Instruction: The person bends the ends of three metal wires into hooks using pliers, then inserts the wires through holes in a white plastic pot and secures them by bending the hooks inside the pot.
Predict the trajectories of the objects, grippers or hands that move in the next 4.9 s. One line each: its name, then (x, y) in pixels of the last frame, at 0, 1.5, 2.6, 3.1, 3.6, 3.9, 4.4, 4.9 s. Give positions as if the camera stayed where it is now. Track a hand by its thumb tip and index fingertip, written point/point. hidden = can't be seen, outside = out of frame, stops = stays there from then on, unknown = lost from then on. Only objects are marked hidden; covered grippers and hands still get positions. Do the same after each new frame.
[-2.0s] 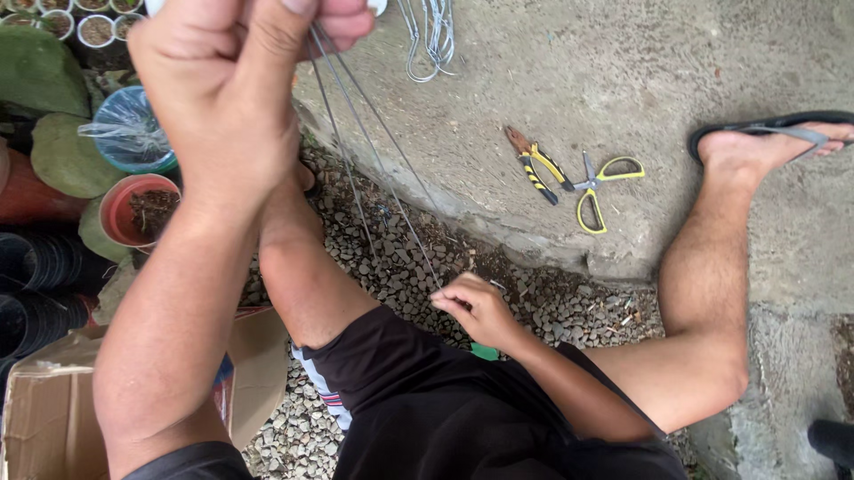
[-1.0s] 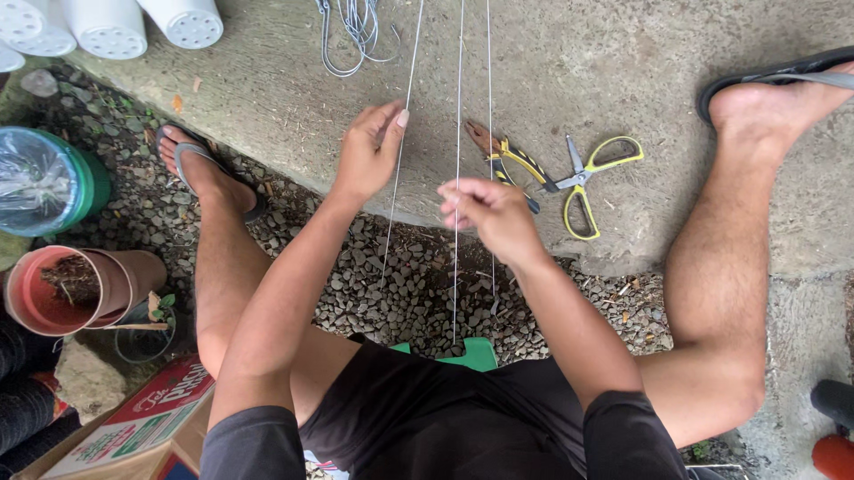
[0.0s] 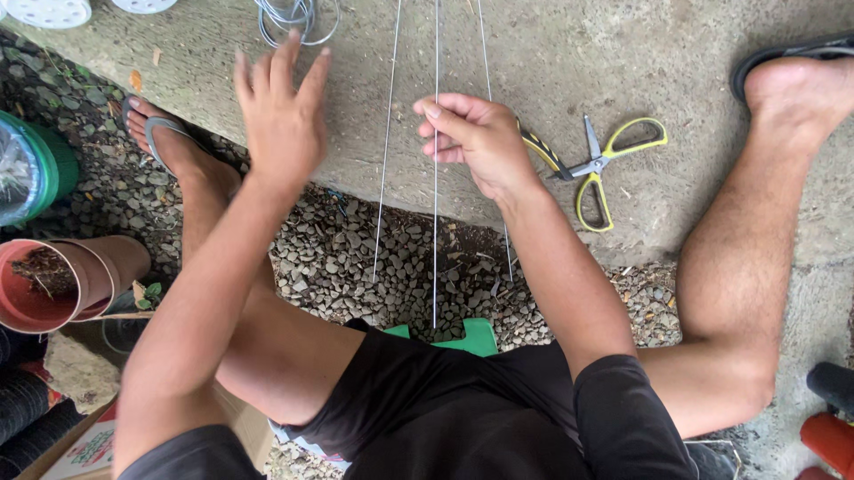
three-strand metal wire hanger: (436, 133) (396, 178) (397, 174) (405, 177) (411, 177) stops
rusty pliers with yellow-black handles: (536, 144) (529, 160) (533, 159) (561, 147) (577, 135) (577, 130) (574, 139) (552, 142)
left hand: (321, 59)/outside (389, 251)/(406, 228) (389, 251)/(408, 229) (397, 254)/(415, 231) (403, 255)/(421, 235) stops
right hand: (395, 73)/(383, 75) (541, 177)/(544, 171) (529, 167)/(543, 175) (556, 150)/(554, 155) (552, 129)/(551, 133) (549, 124)/(550, 130) (546, 140)/(544, 137) (525, 140)/(523, 143)

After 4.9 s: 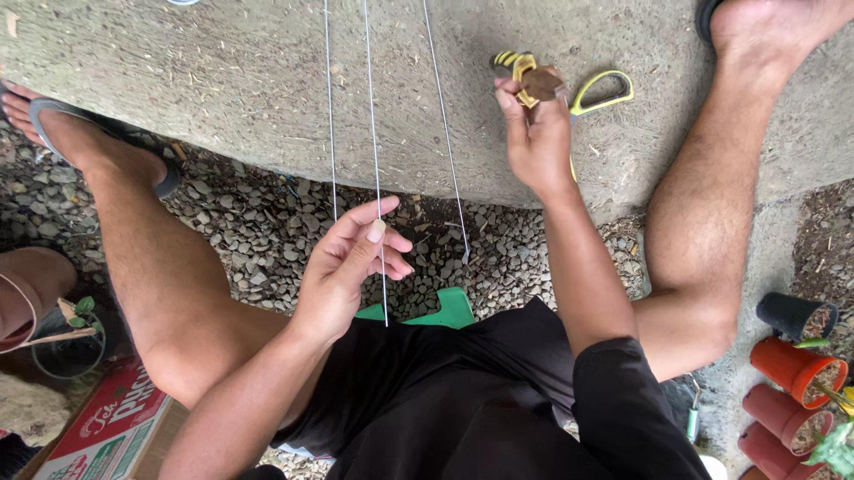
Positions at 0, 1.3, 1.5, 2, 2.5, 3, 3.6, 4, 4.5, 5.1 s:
three-strand metal wire hanger: (374, 136) (408, 232) (411, 232) (414, 234) (416, 233) (415, 231) (410, 230) (409, 229) (401, 231) (397, 227)
rusty pliers with yellow-black handles: (528, 80) (495, 324) (491, 322) (488, 325) (492, 325) (493, 327) (486, 316) (479, 305) (484, 327) (461, 320)
left hand: (374, 231)/(393, 204) (410, 302)/(428, 297) (411, 302)/(428, 302) (415, 302)/(431, 301) (418, 300)/(433, 297) (417, 302)/(431, 300) (414, 299)/(421, 298) (416, 301)/(423, 301) (406, 303)/(415, 297) (399, 296)/(407, 292)
right hand: (497, 79)/(495, 84) (497, 354)/(491, 337) (493, 351)/(493, 331) (494, 354)/(487, 329) (498, 354)/(495, 331) (497, 356)/(501, 327) (494, 310)/(517, 310) (484, 284)/(503, 285) (488, 349)/(495, 351) (461, 339)/(471, 346)

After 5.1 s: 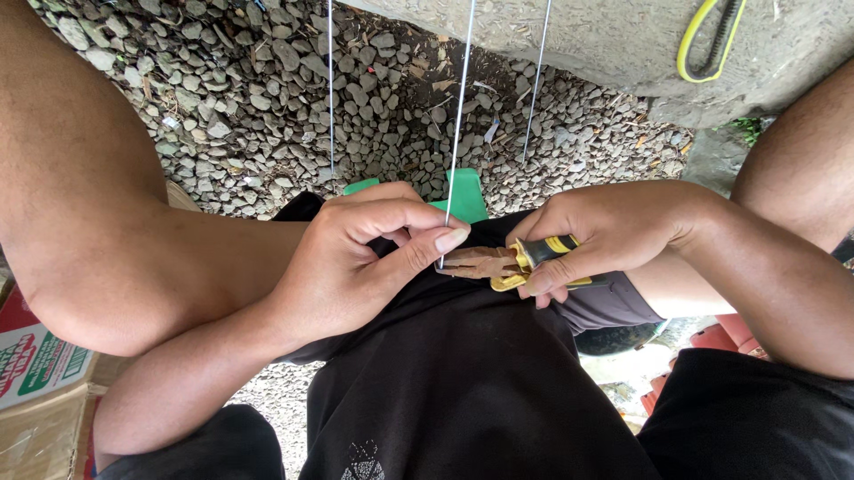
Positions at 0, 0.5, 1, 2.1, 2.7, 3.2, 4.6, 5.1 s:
three-strand metal wire hanger: (459, 113) (454, 119) (449, 115) (461, 112) (447, 111) (457, 113) (455, 62) (470, 64)
left hand: (450, 239)/(461, 229) (445, 244)/(457, 234) (444, 254)/(455, 238) (450, 260)/(465, 247) (444, 255)/(454, 248) (452, 250)/(460, 246) (446, 235)/(469, 223) (471, 238)/(487, 214)
right hand: (523, 296)/(523, 293) (523, 294)/(544, 294) (533, 288)/(555, 291) (532, 305)/(558, 308) (521, 310)/(545, 309) (516, 307)/(532, 290) unknown

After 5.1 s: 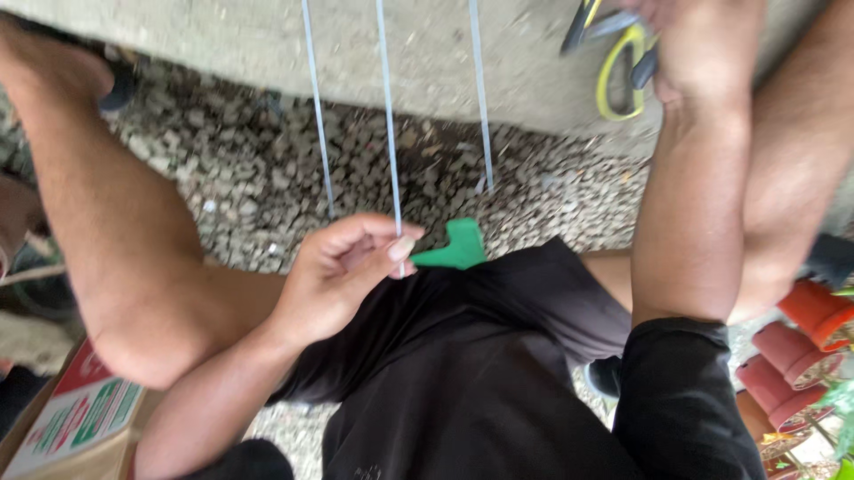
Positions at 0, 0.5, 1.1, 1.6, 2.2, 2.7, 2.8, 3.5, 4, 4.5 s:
three-strand metal wire hanger: (390, 120) (353, 79) (368, 87) (413, 121) (394, 126) (389, 110) (388, 100) (390, 113) stops
rusty pliers with yellow-black handles: hidden outside outside outside outside (650, 9) (643, 19) (612, 73) (795, 77) outside
left hand: (410, 240)/(424, 224) (404, 222)/(409, 213) (375, 143)/(393, 146) (349, 99)/(313, 60) (410, 182)/(420, 164) (417, 155)/(429, 135) (420, 151)/(431, 132) (409, 180)/(421, 158) (408, 183)/(420, 157) (410, 179)/(425, 152)

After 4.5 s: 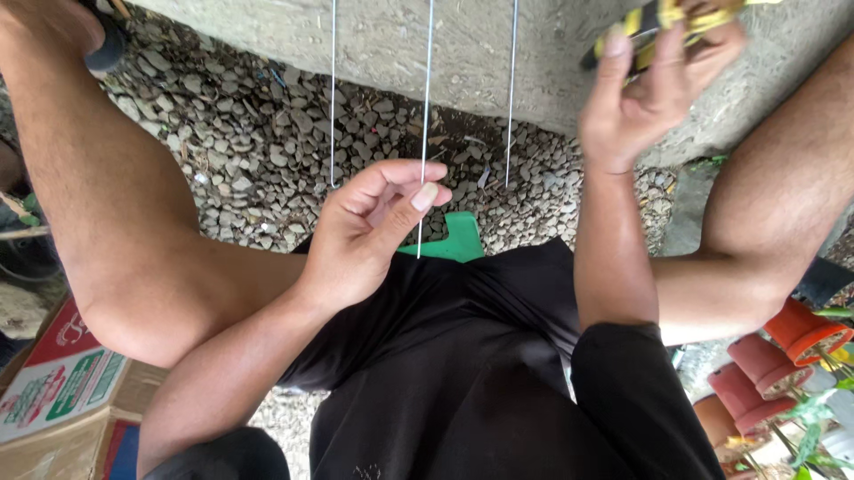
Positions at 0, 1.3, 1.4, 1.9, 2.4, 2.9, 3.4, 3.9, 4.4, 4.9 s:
three-strand metal wire hanger: (426, 113) (451, 162) (452, 167) (457, 174) (456, 173) (451, 172) (452, 171) (447, 165) (442, 166) (424, 167)
rusty pliers with yellow-black handles: (664, 24) (524, 280) (519, 280) (510, 274) (510, 276) (511, 278) (512, 279) (506, 271) (506, 261) (501, 292)
left hand: (441, 183)/(456, 156) (448, 263)/(461, 249) (448, 265)/(462, 252) (449, 264)/(462, 258) (450, 267)/(463, 260) (446, 267)/(459, 262) (445, 270)/(458, 264) (443, 255)/(450, 254) (440, 259)/(447, 258) (421, 254)/(431, 248)
right hand: outside (527, 315)/(516, 291) (529, 311)/(517, 283) (529, 308)/(508, 272) (523, 308)/(506, 272) (527, 310)/(509, 279) (522, 314)/(522, 282) (509, 287)/(530, 268) (527, 241)/(549, 250) (509, 326)/(505, 324)

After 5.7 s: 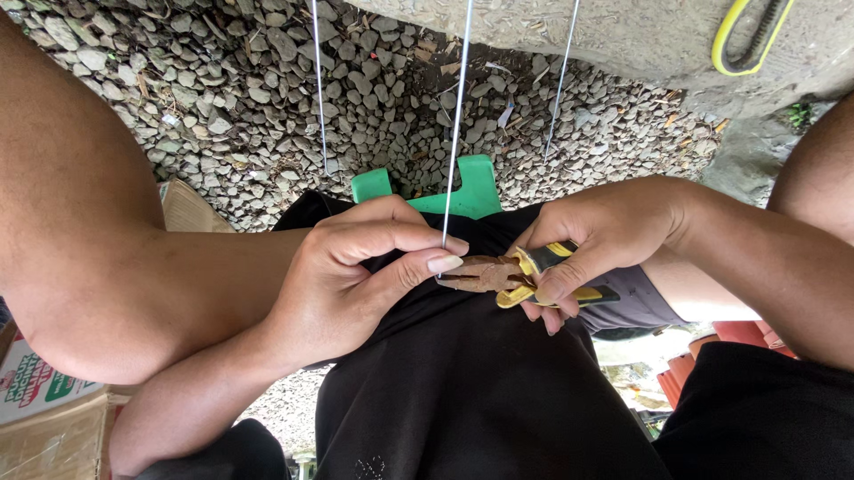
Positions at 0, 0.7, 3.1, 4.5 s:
three-strand metal wire hanger: (458, 117) (460, 119) (385, 115) (521, 162)
rusty pliers with yellow-black handles: (522, 276) (520, 275) (760, 79) (760, 79)
left hand: (443, 265)/(455, 252) (443, 272)/(455, 259) (394, 223)/(406, 216) (309, 128)/(255, 69)
right hand: (539, 305)/(542, 316) (536, 307)/(552, 317) (713, 23)/(763, 1) (517, 273)/(495, 257)

